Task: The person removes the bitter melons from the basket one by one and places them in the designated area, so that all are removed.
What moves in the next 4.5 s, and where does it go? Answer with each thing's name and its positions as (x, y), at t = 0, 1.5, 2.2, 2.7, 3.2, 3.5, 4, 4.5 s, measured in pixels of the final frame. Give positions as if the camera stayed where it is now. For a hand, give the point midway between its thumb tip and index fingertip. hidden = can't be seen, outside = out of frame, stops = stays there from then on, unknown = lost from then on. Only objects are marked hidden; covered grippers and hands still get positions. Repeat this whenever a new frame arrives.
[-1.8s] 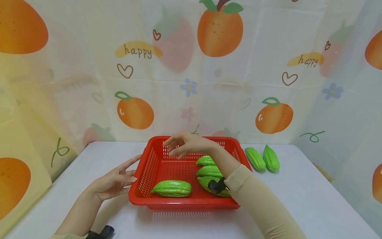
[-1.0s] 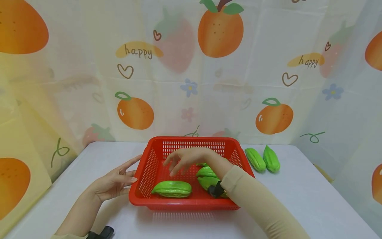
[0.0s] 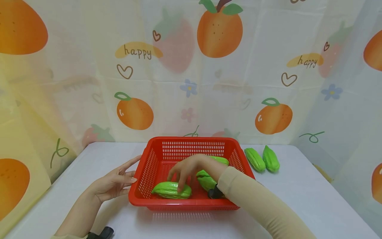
green bitter melon: (173, 191) (172, 179) (179, 167) (187, 158) (195, 151) (201, 146) (211, 141) (227, 139)
right hand: (170, 187) (170, 176) (178, 164) (186, 154) (195, 146) (201, 142) (212, 138) (227, 136)

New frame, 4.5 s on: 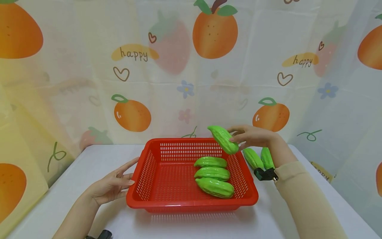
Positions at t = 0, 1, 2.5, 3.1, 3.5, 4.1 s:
green bitter melon: (224, 139) (251, 139) (276, 143) (282, 148) (284, 152) (284, 156)
right hand: (224, 136) (253, 137) (276, 143) (282, 148) (284, 152) (286, 155)

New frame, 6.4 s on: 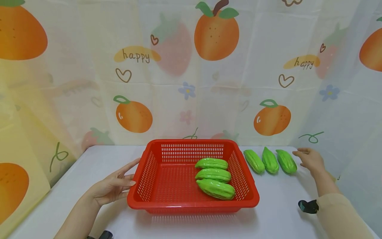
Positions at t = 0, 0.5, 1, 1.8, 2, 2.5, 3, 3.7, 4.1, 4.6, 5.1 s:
right hand: (292, 150) (284, 138) (265, 123) (236, 115) (228, 116) (213, 122) (205, 133) (204, 148) (204, 153) (205, 157) (206, 162)

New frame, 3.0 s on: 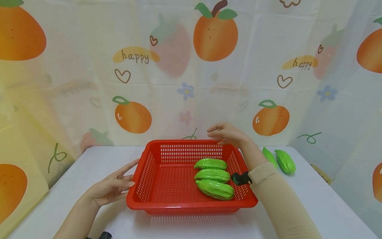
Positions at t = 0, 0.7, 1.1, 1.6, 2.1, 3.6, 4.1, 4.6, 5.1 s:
green bitter melon: (211, 164) (211, 164) (211, 164) (211, 164) (212, 165) (211, 163) (210, 161) (211, 156) (216, 148)
right hand: (205, 133) (203, 148) (203, 153) (204, 158) (205, 162) (205, 160) (205, 158) (206, 152) (211, 144)

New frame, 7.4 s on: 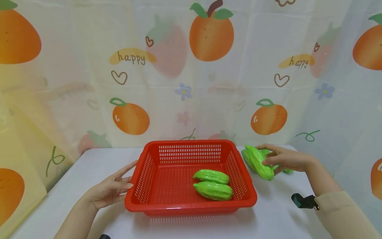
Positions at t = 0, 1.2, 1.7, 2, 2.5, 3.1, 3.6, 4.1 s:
green bitter melon: (260, 163) (270, 184) (271, 188) (270, 188) (271, 189) (271, 190) (269, 191) (265, 194)
right hand: (255, 155) (263, 175) (264, 179) stops

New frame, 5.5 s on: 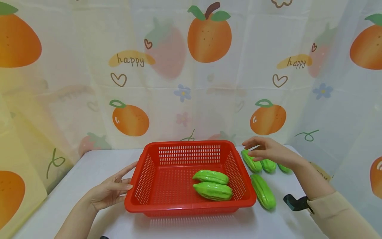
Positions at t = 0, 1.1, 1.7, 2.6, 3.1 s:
right hand: (241, 149) (201, 141) (196, 153) (202, 165) (203, 170)

